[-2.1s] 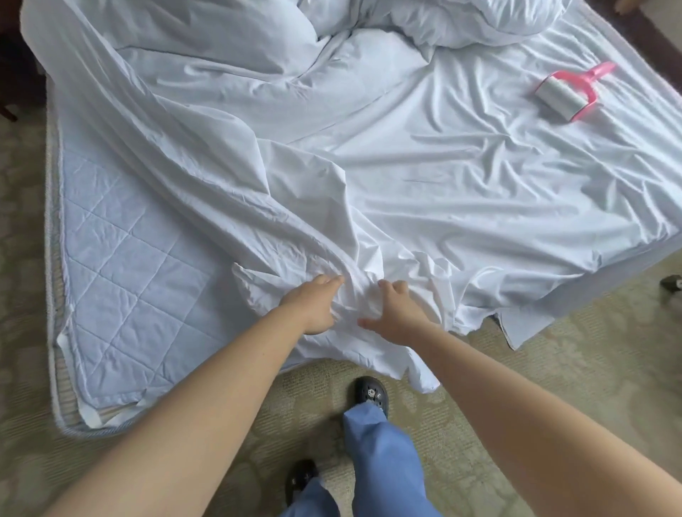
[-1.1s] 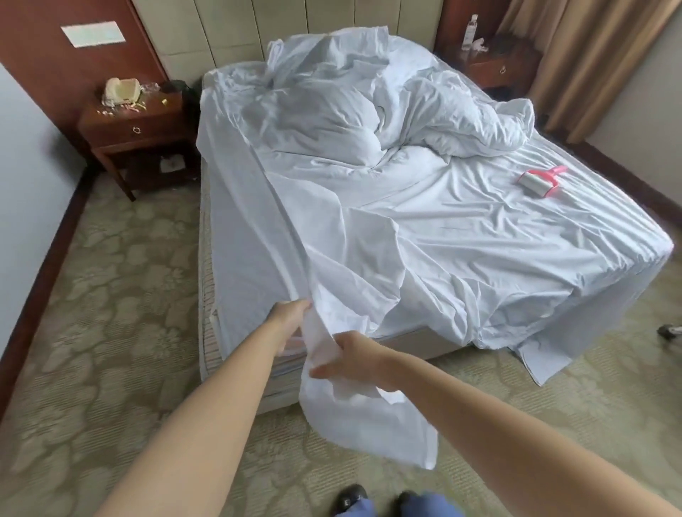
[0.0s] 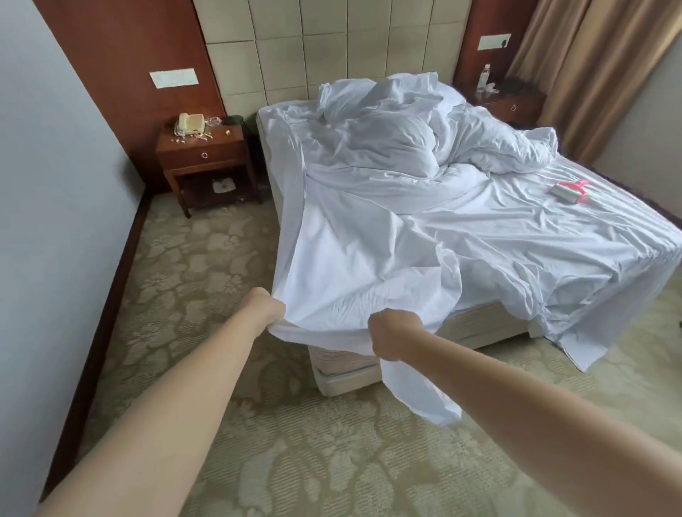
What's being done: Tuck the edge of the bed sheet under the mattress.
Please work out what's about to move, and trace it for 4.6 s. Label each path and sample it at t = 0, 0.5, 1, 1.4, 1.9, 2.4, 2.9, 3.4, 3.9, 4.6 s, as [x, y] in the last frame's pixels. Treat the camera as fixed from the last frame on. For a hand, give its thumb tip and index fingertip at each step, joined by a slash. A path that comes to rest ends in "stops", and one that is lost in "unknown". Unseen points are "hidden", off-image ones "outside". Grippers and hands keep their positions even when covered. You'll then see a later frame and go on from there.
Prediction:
white bed sheet: [416, 245] [337, 254] [266, 265] [203, 290] [226, 291] [290, 267] [326, 256] [339, 271] [352, 299] [348, 317]
left hand: [270, 312]/[268, 307] [187, 319]/[192, 317] [122, 330]/[132, 318] [80, 364]/[83, 365] [106, 357]/[116, 358] [184, 338]/[192, 338] [242, 324]/[246, 329] [264, 345]/[272, 344] [301, 365]/[305, 354] [309, 348]/[309, 356]
right hand: [386, 335]/[379, 331] [239, 319]/[261, 339] [172, 392]/[204, 388] [103, 448]/[136, 443] [154, 442]/[165, 435] [256, 401]/[246, 401] [299, 363]/[296, 360] [309, 376]/[318, 372] [326, 377]/[339, 380] [343, 364]/[345, 364]

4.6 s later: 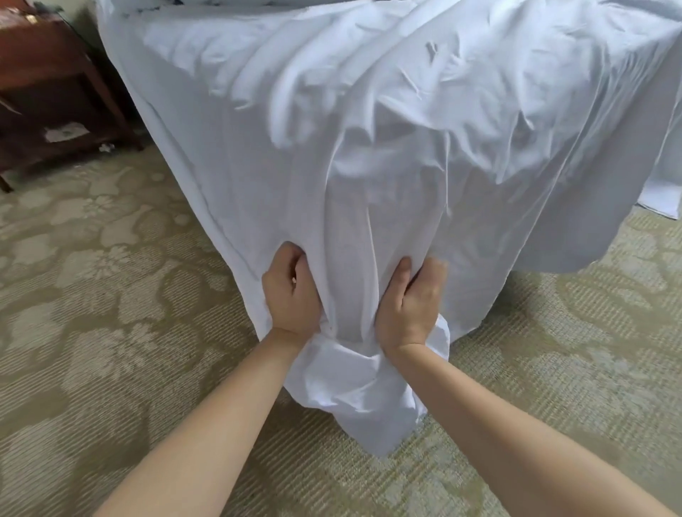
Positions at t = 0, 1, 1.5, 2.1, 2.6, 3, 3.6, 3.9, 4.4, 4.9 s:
white bed sheet: [373, 160] [385, 145] [410, 110] [433, 122] [417, 149] [393, 156] [372, 165] [371, 174] [370, 176] [365, 185]
left hand: [298, 259]/[306, 274] [316, 251]/[327, 258] [323, 225]/[343, 249] [352, 239]/[364, 262] [358, 291]/[348, 281] [305, 269]/[311, 269] [270, 314]/[277, 314] [347, 326]/[341, 305] [341, 350]/[343, 314] [335, 348]/[343, 313]
right hand: [410, 260]/[405, 270] [453, 248]/[449, 258] [507, 223]/[485, 227] [517, 217]/[506, 253] [408, 290]/[424, 311] [403, 289]/[419, 316] [389, 324]/[414, 337] [375, 306]/[378, 292] [387, 337]/[385, 310] [393, 322]/[383, 305]

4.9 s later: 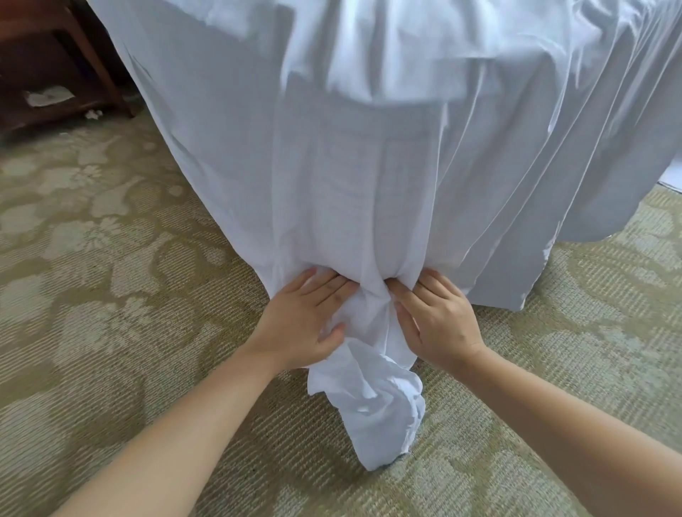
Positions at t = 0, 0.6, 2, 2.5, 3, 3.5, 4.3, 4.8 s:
white bed sheet: [378, 139] [377, 147] [376, 163] [377, 167] [382, 159] [376, 158] [381, 165] [382, 166]
left hand: [342, 320]/[350, 283] [347, 299]/[350, 289] [321, 335]/[312, 341] [326, 314]/[329, 304] [323, 279]/[329, 261] [343, 314]/[341, 282] [334, 350]/[333, 332] [319, 335]/[315, 337]
right hand: [405, 292]/[394, 275] [382, 278]/[385, 297] [372, 349]/[378, 331] [386, 311]/[401, 311] [394, 297]/[389, 287] [374, 290]/[384, 297] [391, 327]/[408, 329] [409, 333]/[426, 327]

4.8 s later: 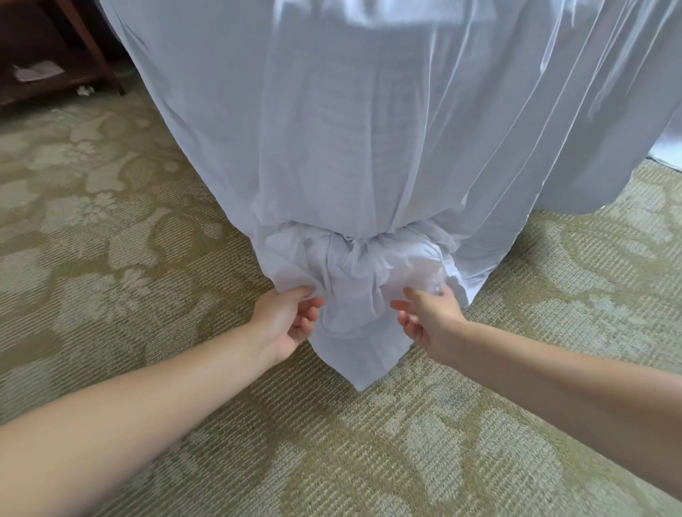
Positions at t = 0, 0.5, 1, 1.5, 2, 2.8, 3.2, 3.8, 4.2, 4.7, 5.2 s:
white bed sheet: [378, 123] [379, 126] [384, 123] [375, 113] [381, 116] [374, 102] [375, 102] [373, 101] [372, 85] [359, 85] [366, 78]
left hand: [316, 292]/[312, 293] [305, 305]/[308, 312] [285, 319]/[277, 293] [304, 249]/[330, 247] [346, 290]/[361, 254] [341, 230]/[329, 244] [333, 273]/[339, 245] [337, 278]/[333, 241] [285, 245]/[283, 223] [317, 235]/[314, 235] [304, 262]/[315, 227]
right hand: [404, 292]/[421, 288] [413, 300]/[414, 302] [432, 294]/[431, 282] [426, 225]/[454, 211] [387, 287]/[375, 247] [379, 246]/[379, 241] [388, 287]/[373, 256] [372, 278]/[370, 250] [345, 276]/[333, 246] [379, 268]/[366, 247] [392, 258]/[385, 237]

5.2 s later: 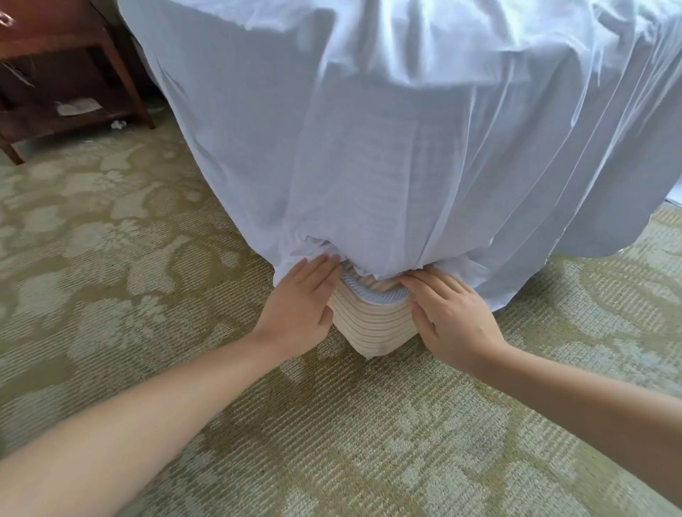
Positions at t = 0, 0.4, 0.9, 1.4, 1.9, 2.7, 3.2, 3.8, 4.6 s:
white bed sheet: [394, 128] [418, 123] [435, 130] [437, 142] [444, 145] [473, 130] [489, 124] [488, 118] [501, 106]
left hand: [327, 300]/[338, 264] [379, 321]/[388, 293] [416, 312]/[428, 264] [410, 316]/[409, 286] [440, 307]/[446, 256] [473, 290]/[478, 235] [500, 279]/[496, 226] [517, 275]/[510, 213] [510, 283]/[504, 220]
right hand: [416, 300]/[407, 277] [433, 298]/[422, 271] [458, 276]/[463, 279] [466, 287]/[466, 262] [464, 243]/[460, 251] [507, 277]/[497, 281] [528, 237]/[517, 215] [534, 230]/[524, 236] [549, 259]/[516, 221]

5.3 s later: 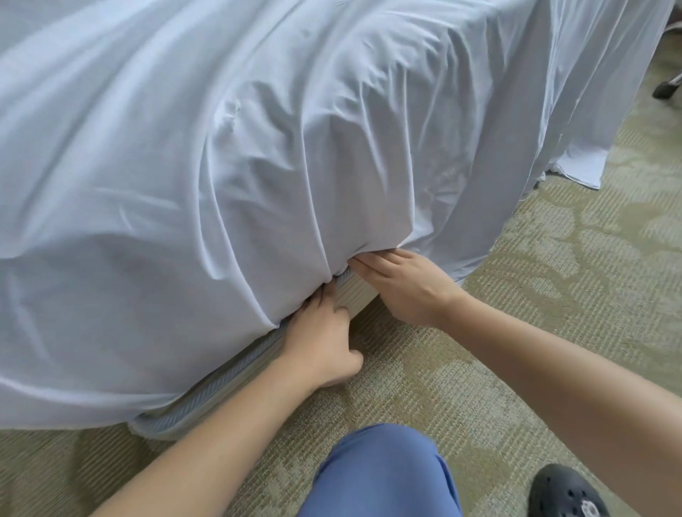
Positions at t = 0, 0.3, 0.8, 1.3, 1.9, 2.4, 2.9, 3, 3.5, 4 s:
white bed sheet: [293, 160] [299, 170] [301, 171] [316, 160] [321, 157] [314, 155] [325, 153] [330, 152] [338, 147] [339, 138]
left hand: [356, 346]/[344, 322] [350, 335]/[343, 315] [360, 318]/[353, 297] [360, 312]/[356, 295] [364, 309]/[364, 287] [365, 299]/[365, 281] [377, 302]/[382, 280] [381, 286]/[386, 263] [403, 268]/[396, 237] [387, 276]/[390, 255]
right hand: [385, 285]/[357, 263] [388, 280]/[363, 260] [396, 283]/[375, 258] [387, 262]/[362, 245] [389, 256]/[369, 237] [385, 247]/[365, 233] [410, 247]/[410, 243] [420, 239]/[414, 227] [425, 245]/[411, 226] [407, 210]/[403, 216]

